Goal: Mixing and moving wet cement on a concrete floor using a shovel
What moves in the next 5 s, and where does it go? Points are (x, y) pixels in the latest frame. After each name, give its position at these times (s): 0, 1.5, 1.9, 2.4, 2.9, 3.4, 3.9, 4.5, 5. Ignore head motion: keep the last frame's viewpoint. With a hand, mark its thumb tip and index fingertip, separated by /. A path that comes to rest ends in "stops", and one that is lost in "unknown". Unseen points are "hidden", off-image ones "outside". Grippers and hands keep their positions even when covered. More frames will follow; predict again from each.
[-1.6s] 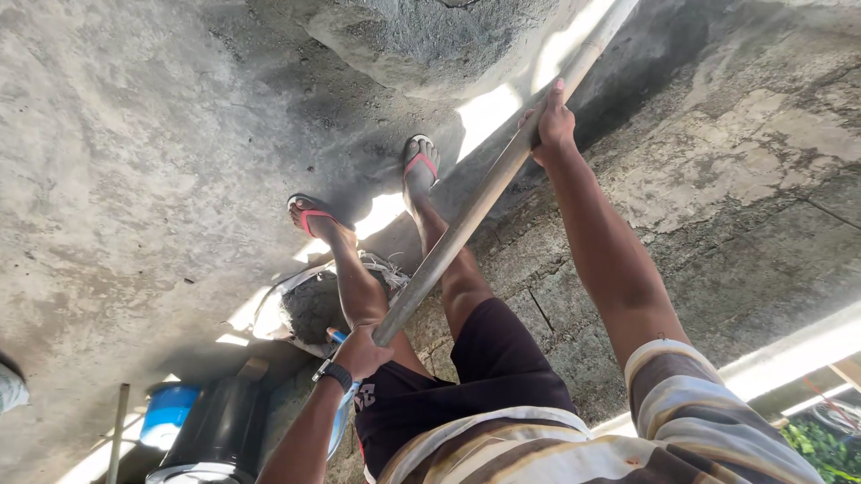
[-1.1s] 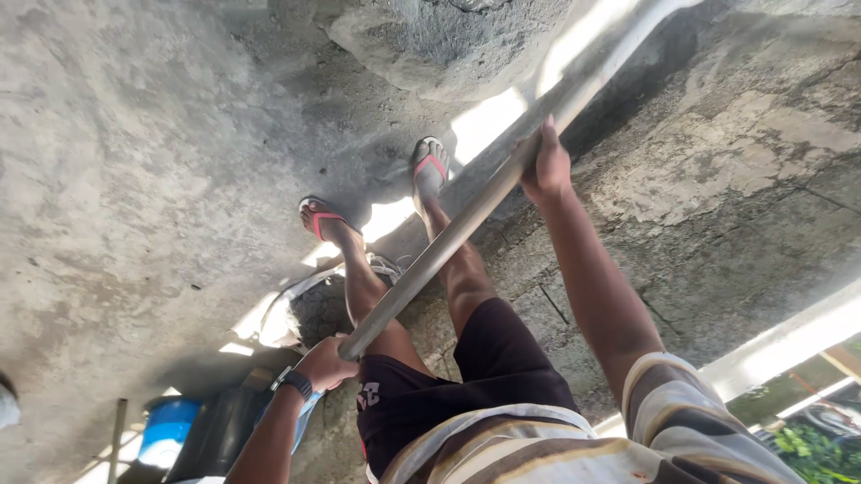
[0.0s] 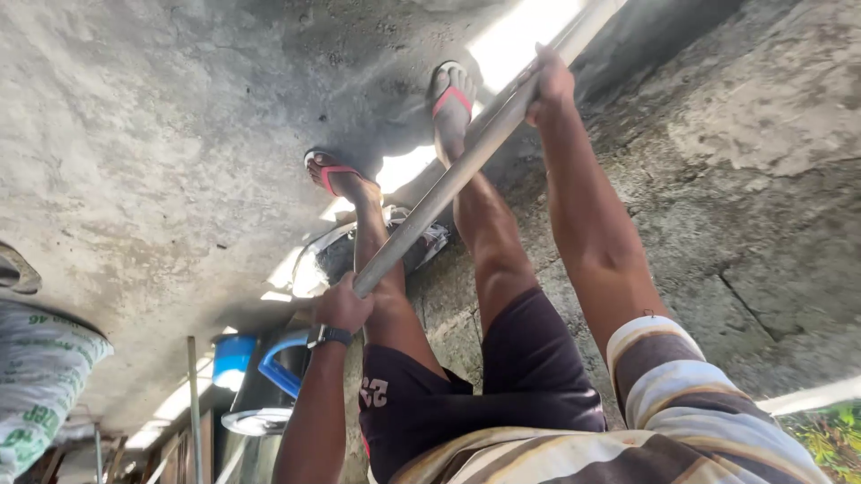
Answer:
long shovel with blue grip: (492, 137) (257, 252) (285, 174) (285, 216) (189, 202) outside (58, 181) (332, 172) (371, 226)
left hand: (364, 301)/(357, 297) (5, 400)/(11, 382) (92, 307)/(90, 294) (54, 399)/(60, 387) outside outside outside (152, 310)/(147, 293) (227, 387)/(220, 361)
right hand: (532, 53)/(532, 74) (316, 187)/(314, 200) (333, 121)/(328, 136) (336, 144)/(336, 157) (261, 131)/(259, 142) (99, 56)/(96, 80) (182, 137)/(182, 150) (380, 118)/(375, 131) (408, 146)/(413, 156)

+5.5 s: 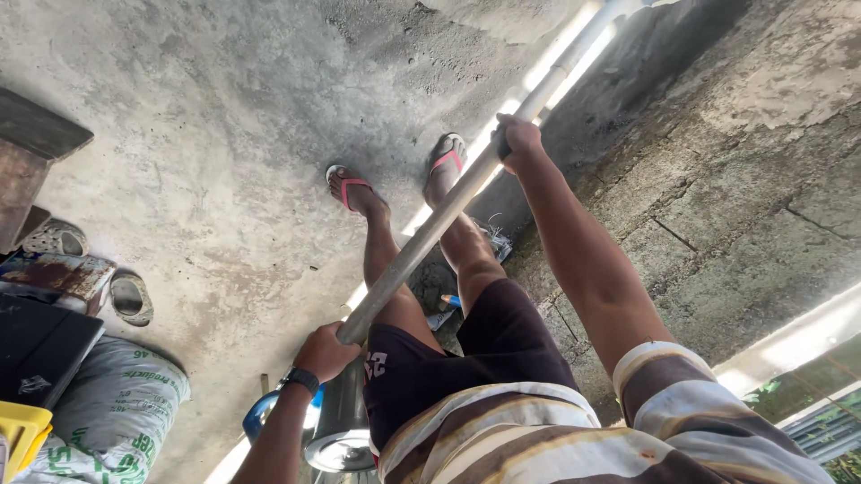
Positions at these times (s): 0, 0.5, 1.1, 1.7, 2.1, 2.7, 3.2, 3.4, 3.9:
long shovel with blue grip: (474, 179) (442, 175) (383, 223) (382, 259) (455, 203) (482, 196) (508, 199) (507, 209) (407, 229)
left hand: (357, 346)/(350, 331) (311, 356)/(307, 356) (272, 389)/(269, 387) (436, 390)/(436, 395) (501, 325)/(498, 323) (521, 350)/(520, 347) (542, 347)/(534, 357) (522, 358)/(521, 360) (485, 346)/(485, 348)
right hand: (497, 115)/(498, 123) (475, 110)/(477, 121) (423, 157)/(434, 161) (346, 226)/(357, 217) (421, 169)/(432, 165) (453, 162)/(463, 151) (479, 150)/(487, 151) (475, 164)/(484, 165) (376, 196)/(384, 180)

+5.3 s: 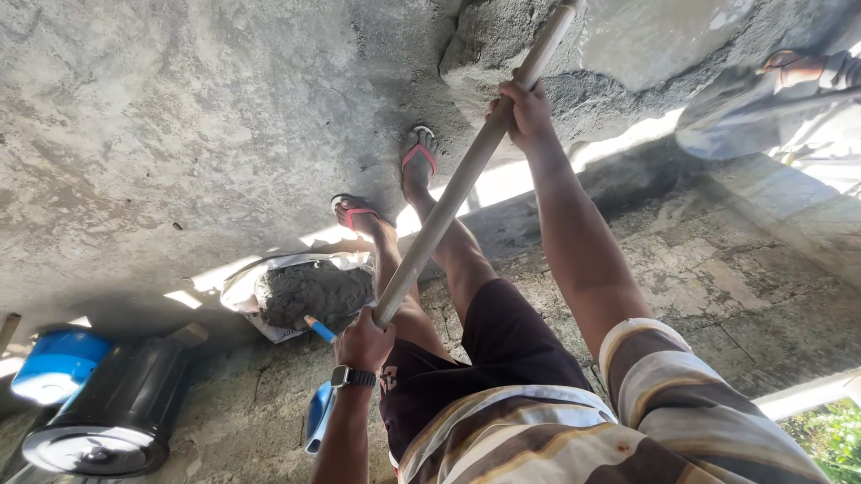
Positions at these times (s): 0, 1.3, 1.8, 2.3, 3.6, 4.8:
long shovel with blue grip: (482, 151) (338, 194) (402, 99) (407, 102) (422, 313) (409, 178)
left hand: (387, 324)/(377, 321) (336, 371)/(329, 380) (328, 250)/(322, 251) (274, 285)/(268, 279) (336, 457)/(331, 460) (359, 342)/(356, 347)
right hand: (498, 88)/(512, 77) (334, 136)/(354, 128) (422, 37)/(428, 32) (434, 36)/(457, 39) (423, 276)/(439, 261) (420, 119)/(436, 114)

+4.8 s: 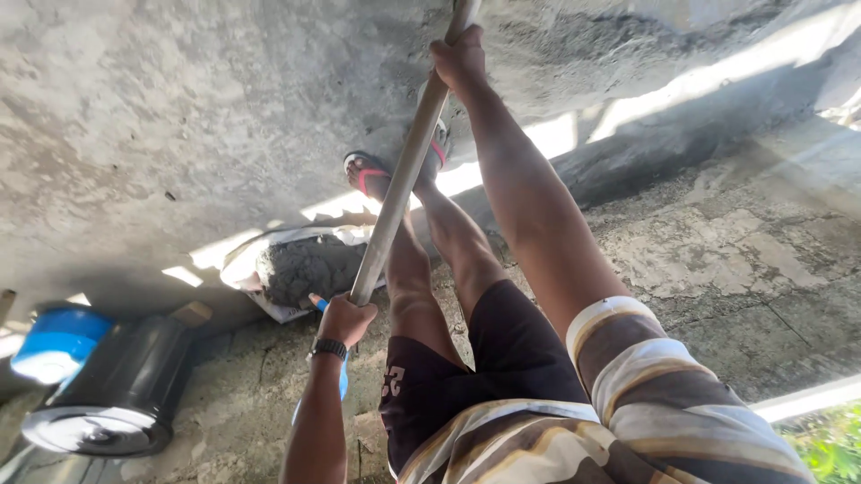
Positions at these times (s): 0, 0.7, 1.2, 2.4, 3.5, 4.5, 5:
long shovel with blue grip: (425, 118) (511, 127) (433, 151) (263, 101) outside outside (423, 102)
left hand: (369, 313)/(365, 318) (396, 340)/(380, 331) (250, 374)/(229, 363) outside unknown
right hand: (437, 47)/(457, 42) (533, 45)/(555, 40) (473, 74)/(483, 71) (368, 93)/(378, 97) outside (385, 54)/(352, 7) (500, 124)/(468, 106)

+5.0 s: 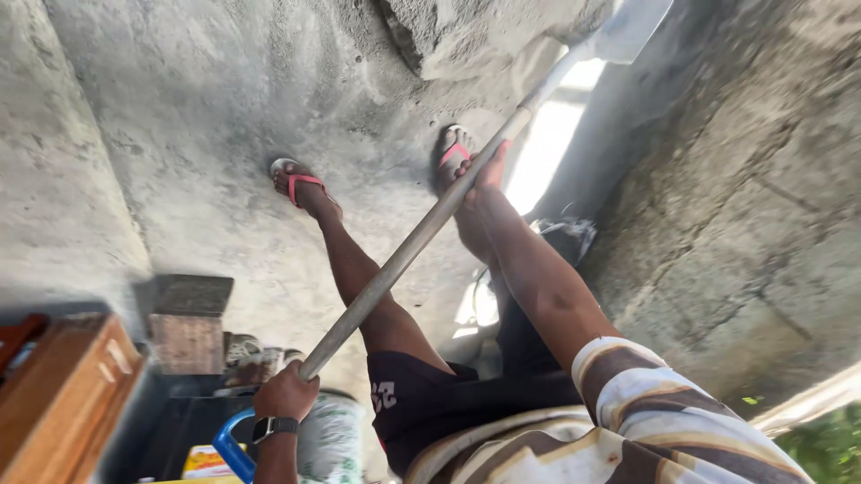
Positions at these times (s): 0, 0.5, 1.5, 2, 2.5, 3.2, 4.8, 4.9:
long shovel with blue grip: (448, 204) (477, 214) (318, 301) (314, 228) (448, 152) (510, 133) (446, 314) (468, 333)
left hand: (317, 382)/(305, 371) (353, 435)/(355, 434) outside (130, 422)/(112, 409) (315, 379)/(305, 367) (404, 410)/(397, 409) outside/(464, 480) outside
right hand: (510, 143)/(476, 163) (549, 110)/(510, 144) (441, 185)/(399, 206) (402, 158)/(358, 175) (541, 36)/(491, 71) outside/(533, 40) (447, 293)/(437, 286) (449, 282)/(454, 289)

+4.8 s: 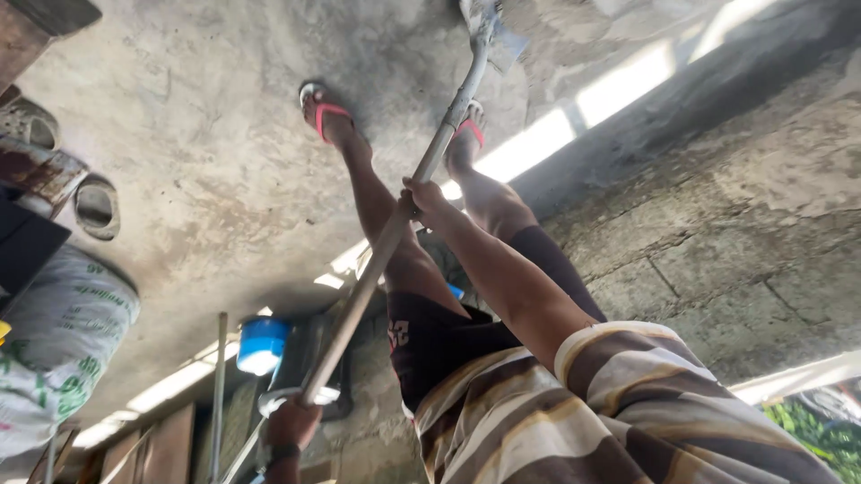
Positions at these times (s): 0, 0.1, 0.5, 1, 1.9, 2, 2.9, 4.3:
long shovel with blue grip: (396, 226) (409, 256) (462, 257) (540, 211) (410, 238) (412, 236) (517, 153) (419, 176)
left hand: (311, 412)/(308, 408) (340, 428)/(333, 428) (394, 457)/(385, 446) (459, 419)/(441, 415) (409, 419)/(396, 426) (408, 408)/(397, 416) (460, 354)/(447, 354) (421, 357)/(415, 357)
right hand: (403, 208)/(400, 194) (417, 197)/(418, 207) (465, 220)/(471, 225) (554, 146)/(555, 152) (398, 205)/(412, 200) (401, 201)/(415, 197) (524, 88)/(530, 77) (406, 120)/(418, 115)

